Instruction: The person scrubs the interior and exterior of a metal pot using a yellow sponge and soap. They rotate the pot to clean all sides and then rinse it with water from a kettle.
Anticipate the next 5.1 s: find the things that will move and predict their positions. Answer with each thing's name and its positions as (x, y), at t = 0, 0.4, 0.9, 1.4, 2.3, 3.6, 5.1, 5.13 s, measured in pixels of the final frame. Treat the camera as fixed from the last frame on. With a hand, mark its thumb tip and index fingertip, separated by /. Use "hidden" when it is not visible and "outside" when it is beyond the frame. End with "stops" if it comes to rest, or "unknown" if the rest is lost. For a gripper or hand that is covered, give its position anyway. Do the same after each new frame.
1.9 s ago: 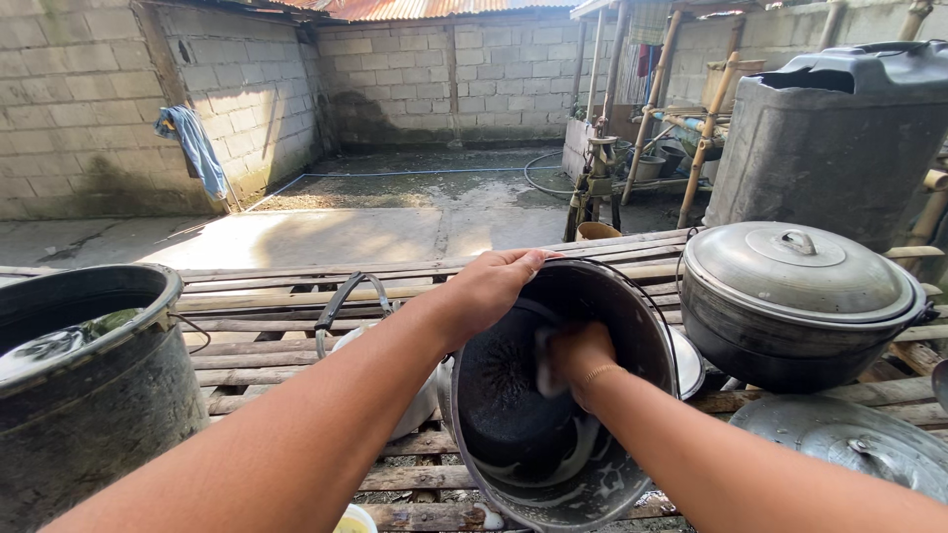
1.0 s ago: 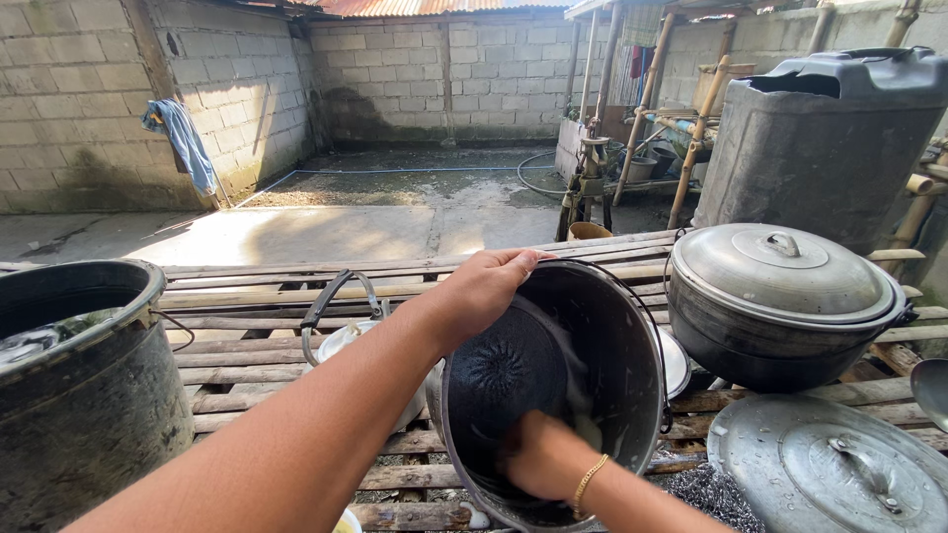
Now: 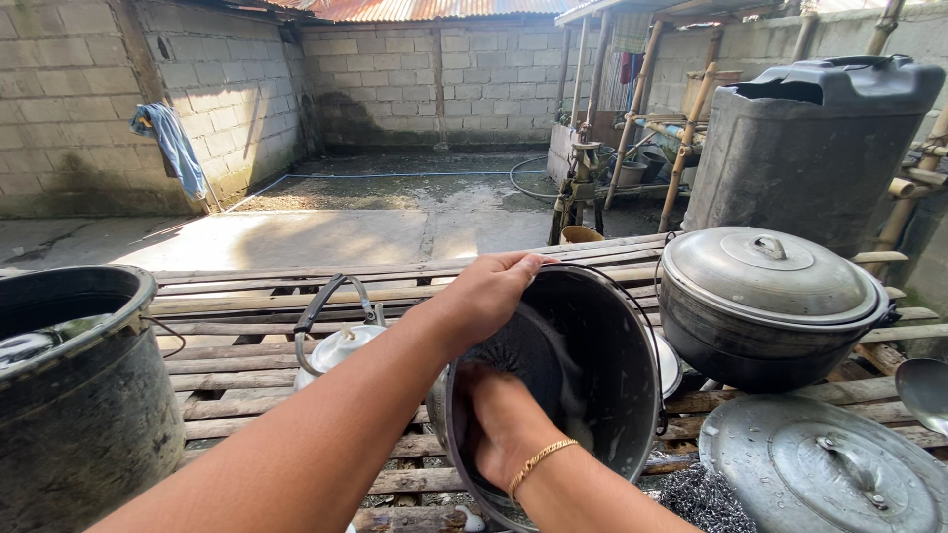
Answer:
yellow sponge: (502, 465) (520, 462) (531, 469) (542, 475) (556, 492) (461, 478) hidden hidden
left hand: (539, 258)/(561, 267) (522, 261)/(545, 270) (561, 263)/(581, 271) (551, 265)/(572, 273) (516, 272)/(540, 277) (505, 273)/(533, 277) (527, 264)/(548, 272) (527, 264)/(548, 271)
right hand: (458, 378)/(444, 380) (531, 474)/(529, 473) (469, 409)/(454, 415) (532, 490)/(528, 472) (550, 522)/(531, 489) outside/(477, 463) (521, 473)/(541, 450) (520, 475)/(539, 452)

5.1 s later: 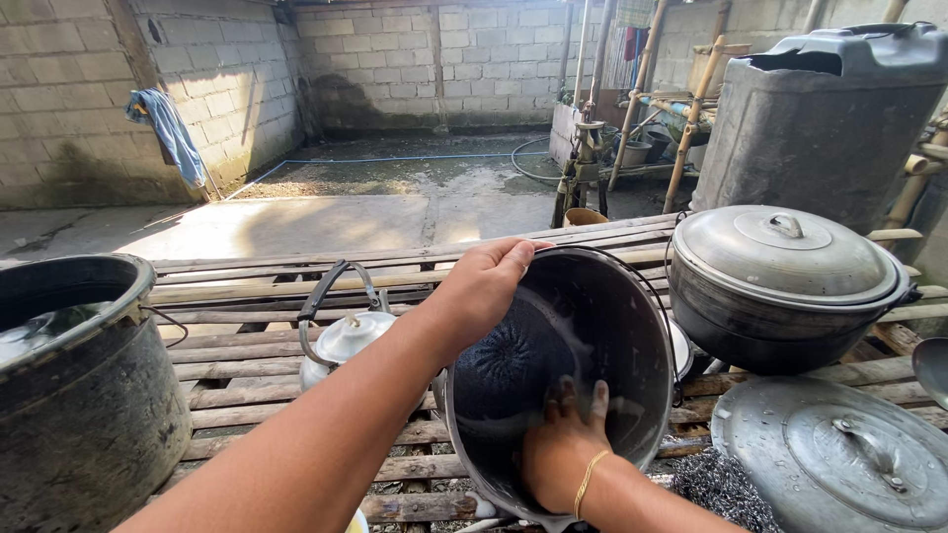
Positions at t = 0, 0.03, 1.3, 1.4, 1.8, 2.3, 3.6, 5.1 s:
dark metal pot with wire handle: (557, 383) (558, 384) (559, 382) (562, 385) (565, 387) (560, 389) (553, 394) (539, 396)
yellow sponge: hidden hidden (536, 371) (540, 351) (540, 351) (539, 352) (525, 255) (543, 292)
left hand: (528, 246)/(550, 254) (529, 246)/(551, 253) (520, 245)/(546, 250) (529, 245)/(555, 251) (540, 243)/(559, 251) (524, 248)/(551, 254) (517, 279)/(535, 271) (511, 277)/(529, 239)
right hand: (525, 459)/(545, 436) (523, 461)/(543, 438) (531, 369)/(539, 375) (531, 341)/(545, 343) (459, 364)/(454, 349) (531, 315)/(534, 324) (525, 291)/(512, 261) (583, 271)/(581, 258)

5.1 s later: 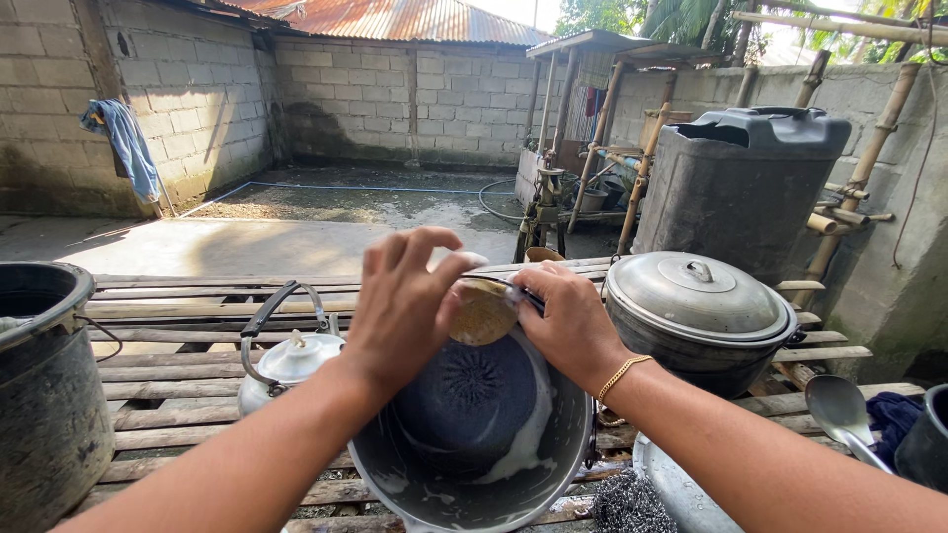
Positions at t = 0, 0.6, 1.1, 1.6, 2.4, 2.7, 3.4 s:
yellow sponge: (480, 311) (496, 304) (487, 307) (373, 453) (388, 424) (461, 481) (483, 501)
left hand: (453, 296)/(470, 263) (462, 337)/(488, 327) (470, 307)/(474, 299) (428, 481)/(416, 468) (439, 475)/(433, 440) (539, 487)/(495, 459) (515, 532)/(490, 486)
right hand: (517, 295)/(517, 283) (510, 298)/(510, 288) (500, 307)/(517, 290) (537, 315)/(509, 289) (539, 318)/(509, 291) (530, 315)/(497, 287) (538, 329)/(521, 298)

